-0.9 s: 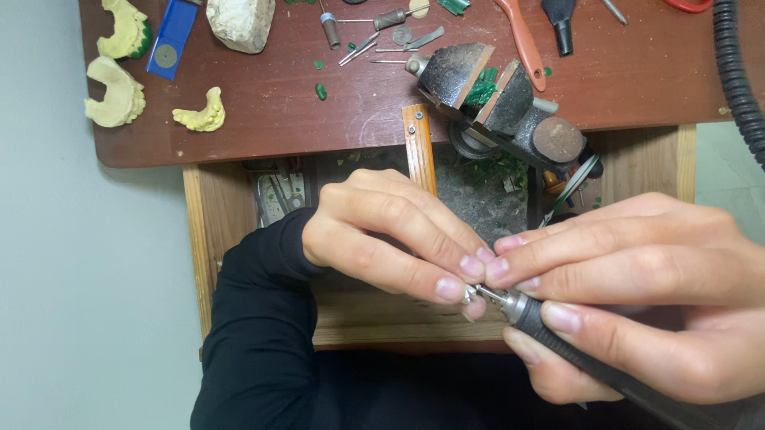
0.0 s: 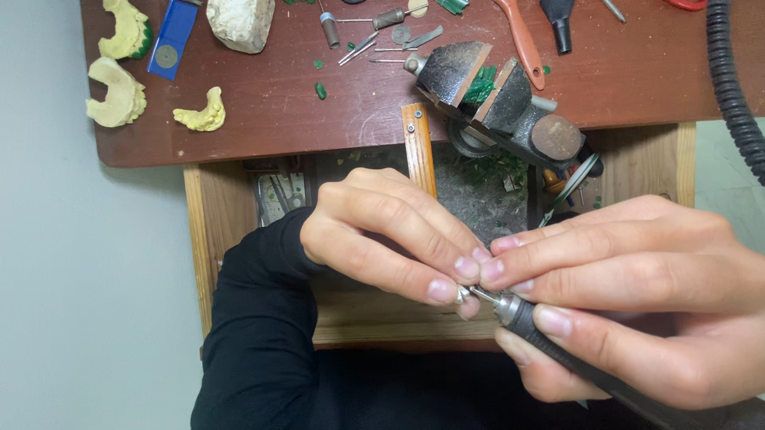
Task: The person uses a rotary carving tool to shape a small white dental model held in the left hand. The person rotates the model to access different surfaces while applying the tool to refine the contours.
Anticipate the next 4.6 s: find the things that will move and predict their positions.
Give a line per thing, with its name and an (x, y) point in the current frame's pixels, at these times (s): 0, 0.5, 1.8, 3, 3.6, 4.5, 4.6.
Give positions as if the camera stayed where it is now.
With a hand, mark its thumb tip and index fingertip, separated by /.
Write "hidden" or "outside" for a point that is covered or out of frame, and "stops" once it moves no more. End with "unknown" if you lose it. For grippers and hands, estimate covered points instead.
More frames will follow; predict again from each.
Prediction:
small silvery-white dental piece: (464, 294) (461, 293) (465, 282) (474, 275) (474, 273) (473, 282) (473, 282)
black rotary carving tool: (578, 361) (577, 358) (598, 357) (594, 342) (593, 340) (606, 359) (603, 358)
left hand: (443, 297)/(452, 295) (441, 295)/(451, 293) (428, 286)/(432, 286) (444, 284)/(447, 277) (450, 282)/(450, 273) (440, 285)/(449, 286) (438, 285)/(451, 286)
right hand: (524, 329)/(529, 302) (531, 318)/(525, 301) (526, 327)/(563, 313) (520, 309)/(560, 291) (522, 308)/(557, 287) (530, 327)/(559, 301) (528, 329)/(559, 305)

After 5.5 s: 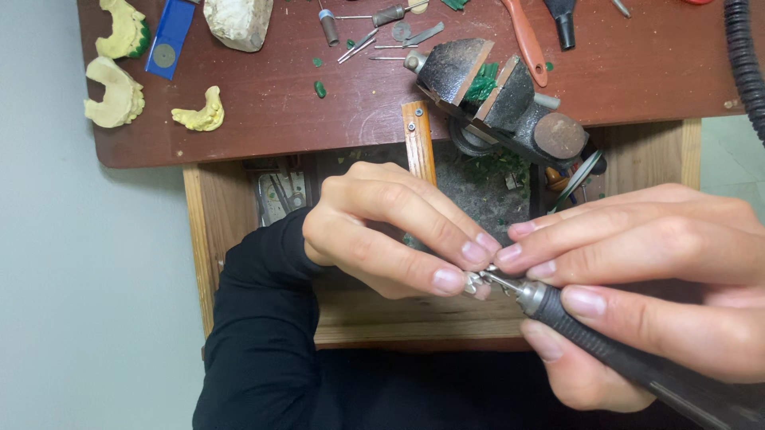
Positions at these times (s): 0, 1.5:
black rotary carving tool: (610, 351) (634, 331)
left hand: (461, 281)/(458, 282) (460, 281)/(443, 244)
right hand: (536, 319)/(568, 298) (563, 310)/(601, 307)

